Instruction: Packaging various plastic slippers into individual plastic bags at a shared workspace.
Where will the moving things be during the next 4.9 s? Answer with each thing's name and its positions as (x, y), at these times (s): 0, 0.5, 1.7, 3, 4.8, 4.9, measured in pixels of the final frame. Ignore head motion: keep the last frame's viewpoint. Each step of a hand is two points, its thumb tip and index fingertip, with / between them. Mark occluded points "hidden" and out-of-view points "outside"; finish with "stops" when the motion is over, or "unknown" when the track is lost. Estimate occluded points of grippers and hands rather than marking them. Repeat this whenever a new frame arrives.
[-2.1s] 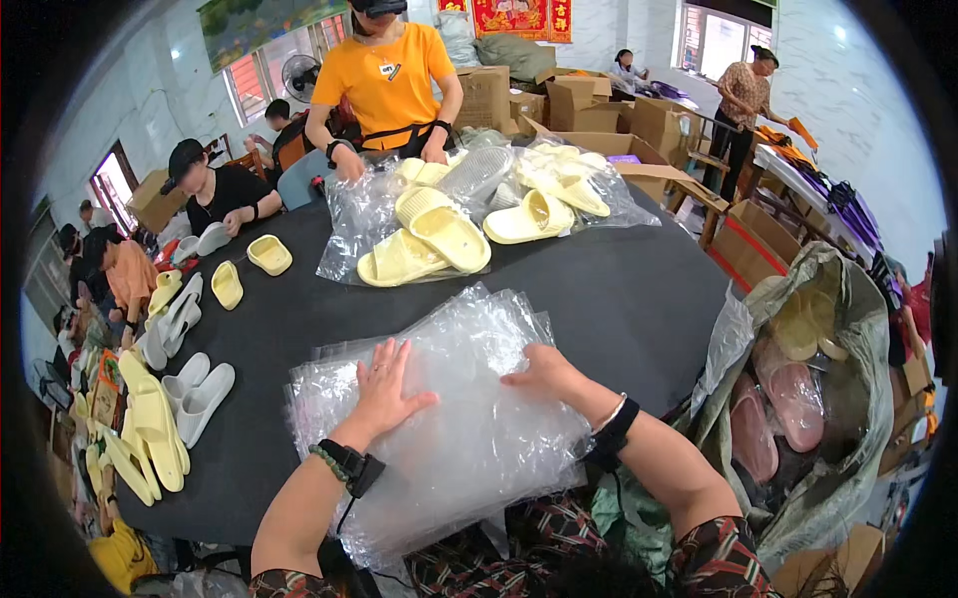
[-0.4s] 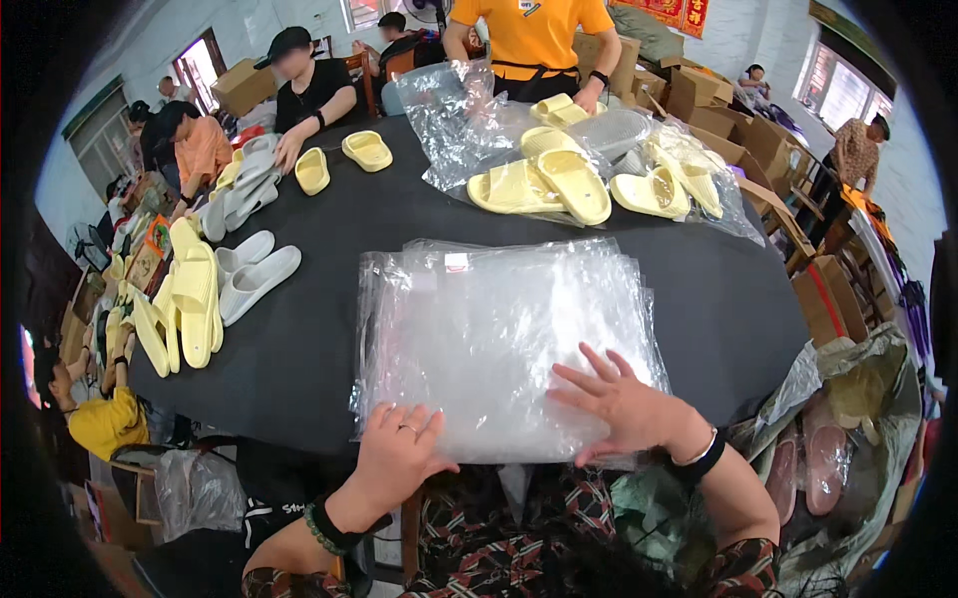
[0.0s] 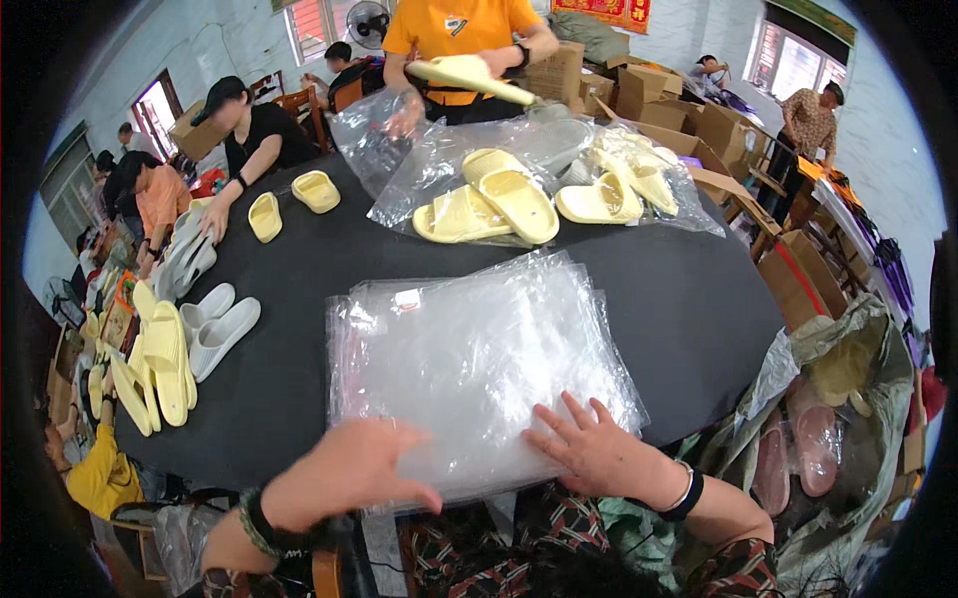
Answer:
stack of clear plastic bags: (476, 374) (489, 380) (475, 307) stops
pair of yellow slippers: (841, 371) (841, 371) (841, 371) (841, 371) (535, 394) (545, 389)
clear plastic slipper bag: (841, 371) (841, 371) (841, 371) (841, 371) (517, 392) (527, 388)
left hand: (437, 494)/(426, 435) (555, 262)/(526, 277) (467, 396)/(458, 340) (453, 435)/(444, 391) (391, 433)/(401, 412) (391, 436)/(391, 410)
right hand: (566, 477)/(531, 430) (552, 493)/(519, 430) (533, 478)/(536, 416) (809, 453)/(839, 423) (540, 362)/(544, 343) (575, 352)/(583, 339)

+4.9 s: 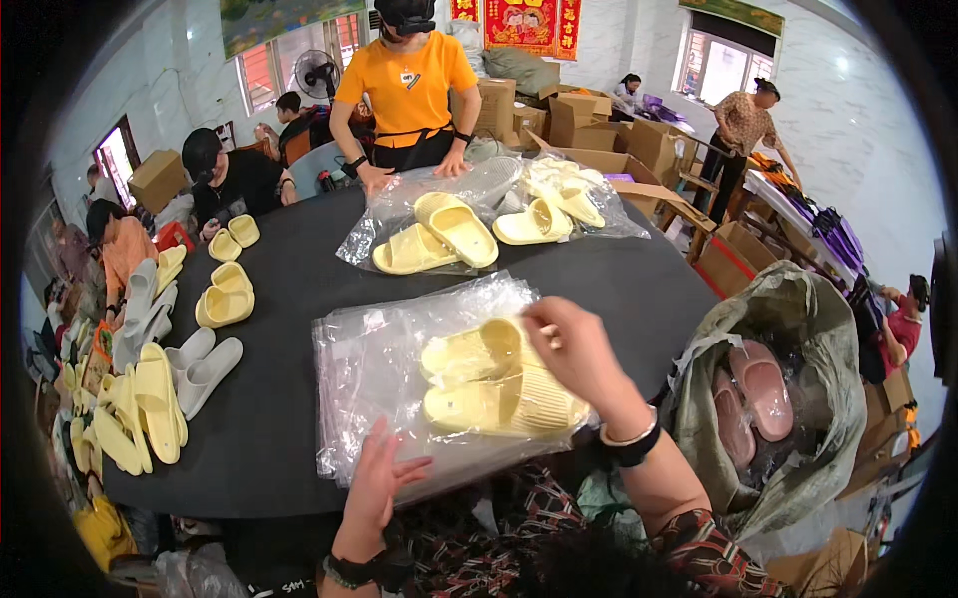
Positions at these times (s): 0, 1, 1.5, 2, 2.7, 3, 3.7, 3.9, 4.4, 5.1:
pair of yellow slippers: (501, 380) (500, 367) (453, 402) (460, 410) (452, 407) (458, 413) (460, 406) (455, 407) (438, 391) (432, 395)
clear plastic slipper bag: (486, 381) (489, 371) (448, 404) (457, 409) (444, 409) (444, 416) (441, 413) (435, 414) (428, 393) (422, 396)
left hand: (378, 435)/(374, 419) (396, 346)/(402, 353) (331, 408)/(357, 430) (341, 377)/(359, 377) (330, 384)/(339, 393) (330, 378)/(343, 393) (330, 349)/(337, 360) (302, 321)/(315, 333) (295, 355)/(310, 367) (281, 325)/(307, 332)
right hand: (517, 337)/(523, 327) (593, 386)/(596, 355) (562, 406)/(557, 379) (584, 404)/(595, 418) (562, 443)/(561, 406) (571, 426)/(564, 402) (578, 407)/(568, 393) (575, 406)/(567, 387) (539, 437)/(531, 418) (543, 443)/(527, 415)

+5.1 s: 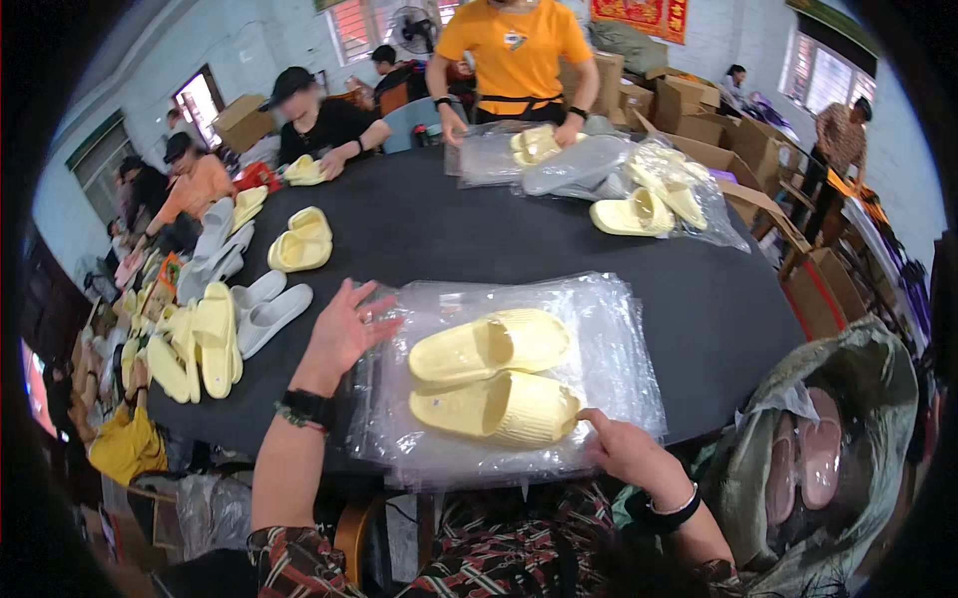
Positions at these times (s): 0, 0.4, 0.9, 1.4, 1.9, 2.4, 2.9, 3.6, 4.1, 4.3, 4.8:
pair of yellow slippers: (497, 377) (495, 373) (503, 377) (503, 377) (503, 377) (503, 377) (498, 381) (506, 383) (502, 382) (505, 384) (448, 378)
clear plastic slipper bag: (486, 380) (488, 377) (500, 378) (519, 381) (530, 376) (522, 379) (490, 386) (492, 389) (502, 382) (506, 384) (533, 386)
left hand: (351, 284)/(378, 292) (374, 355)/(383, 356) (498, 264)/(495, 262) (560, 310)/(551, 302) (579, 273)/(574, 274) (460, 280)/(449, 273) (393, 378)/(398, 367) (367, 361)/(397, 351) (451, 405)/(481, 357) (482, 409)/(503, 365) (441, 388)/(434, 379)
right hand: (596, 451)/(588, 418) (590, 399)/(599, 400) (579, 450)/(591, 401) (578, 457)/(580, 405) (591, 452)/(594, 400) (602, 389)/(611, 369) (589, 389)/(590, 377) (597, 388)/(594, 381) (587, 390)/(584, 384) (587, 393)/(585, 386) (616, 369)/(621, 352)

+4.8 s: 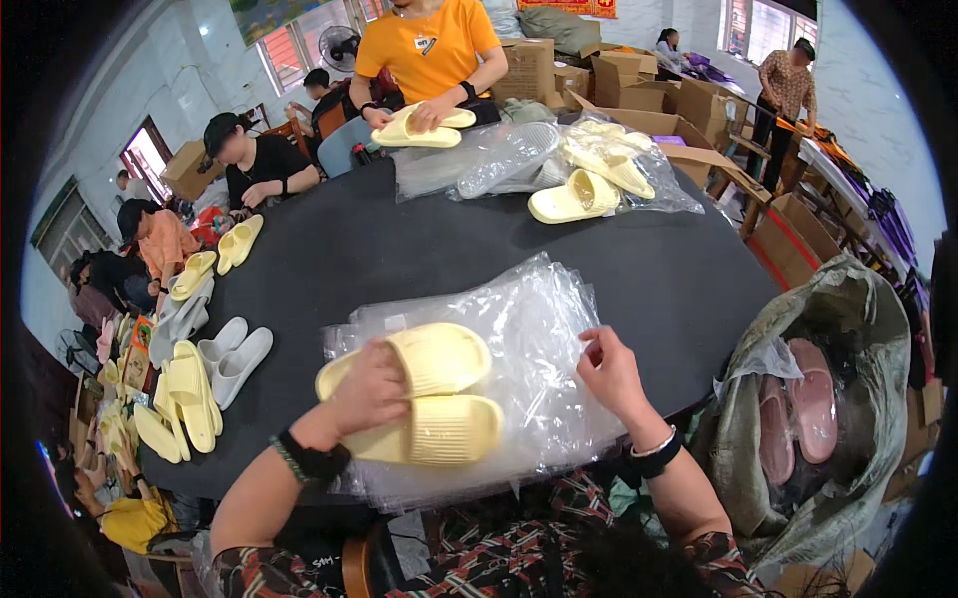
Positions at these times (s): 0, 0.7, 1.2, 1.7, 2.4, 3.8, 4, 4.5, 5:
pair of yellow slippers: (416, 395) (222, 325) (509, 353) (499, 318) (496, 356) (465, 376) (525, 385) (362, 360) (449, 407)
left hand: (408, 406)/(400, 399) (216, 329)/(207, 333) (515, 347)/(499, 341) (504, 297)/(481, 289) (484, 343)/(471, 340) (430, 380)/(440, 355) (523, 380)/(514, 378) (352, 347)/(344, 359) (439, 413)/(430, 415)
right hand: (582, 359)/(584, 340) (506, 476)/(500, 417) (521, 477)/(530, 425) (543, 473)/(534, 432) (649, 388)/(647, 343) (571, 417)/(565, 387) (560, 460)/(561, 414) (559, 455)/(569, 405) (561, 452)/(572, 403)

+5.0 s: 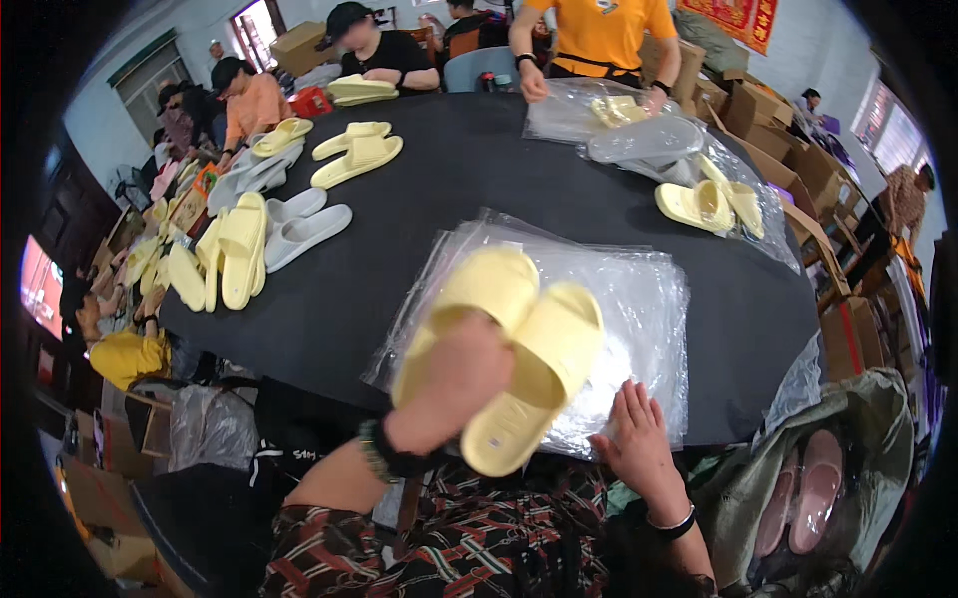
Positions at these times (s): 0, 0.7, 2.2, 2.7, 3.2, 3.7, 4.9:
pair of yellow slippers: (506, 351) (280, 241) (421, 151) stops
pair of pink slippers in a clear bag: (802, 496) (802, 496) (802, 496) (786, 485) (847, 481) (693, 303) (539, 303)
left hand: (506, 352)/(495, 351) (267, 234)/(254, 243) (522, 407)/(519, 362) (518, 403)/(521, 361) (521, 406)/(520, 364) (507, 393)/(503, 362) (403, 349)/(401, 335)
right hand: (595, 437)/(624, 394) (604, 444)/(629, 396) (766, 451)/(787, 430) (801, 493)/(822, 499) (870, 505)/(867, 520) (782, 366)/(752, 333) (660, 328)/(672, 325)

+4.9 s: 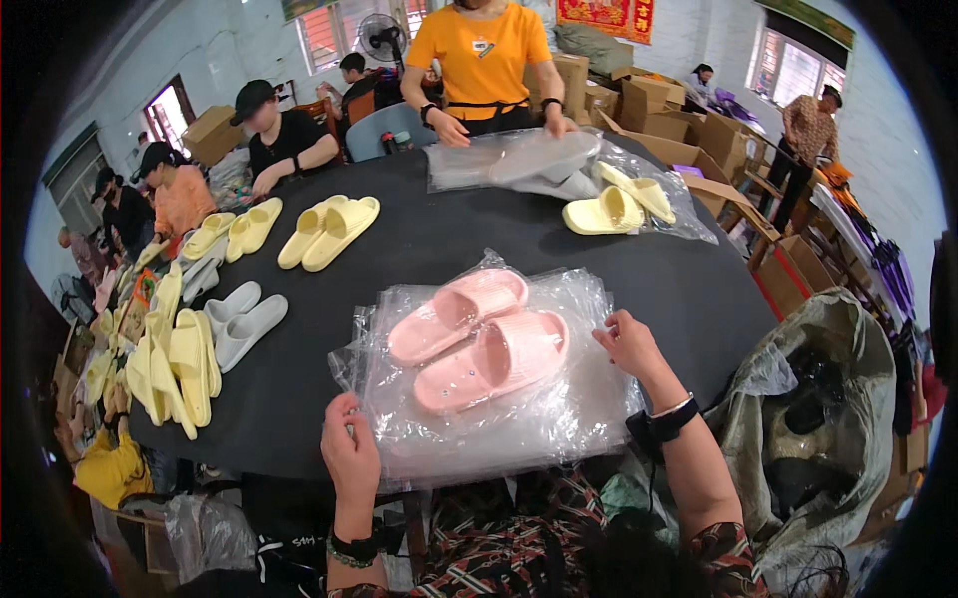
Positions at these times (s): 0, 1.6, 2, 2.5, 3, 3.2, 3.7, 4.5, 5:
pair of pink slippers in a clear bag: (479, 344) (490, 371) (491, 375) (506, 365) (496, 367) (499, 367) (507, 368) stops
left hand: (366, 417)/(361, 404) (471, 281)/(467, 274) (534, 300)/(527, 292) (558, 262)/(551, 260) (424, 313)/(415, 290) (415, 342)/(404, 317) (422, 357)/(405, 328) (341, 534)/(334, 518) (302, 502)/(301, 473)
right hand: (599, 334)/(610, 327) (594, 442)/(595, 425) (587, 444)/(588, 430) (588, 446)/(593, 435) (608, 327)/(616, 325) (577, 298)/(584, 305) (580, 293)/(581, 301) (682, 503)/(684, 442) (808, 474)/(809, 425)

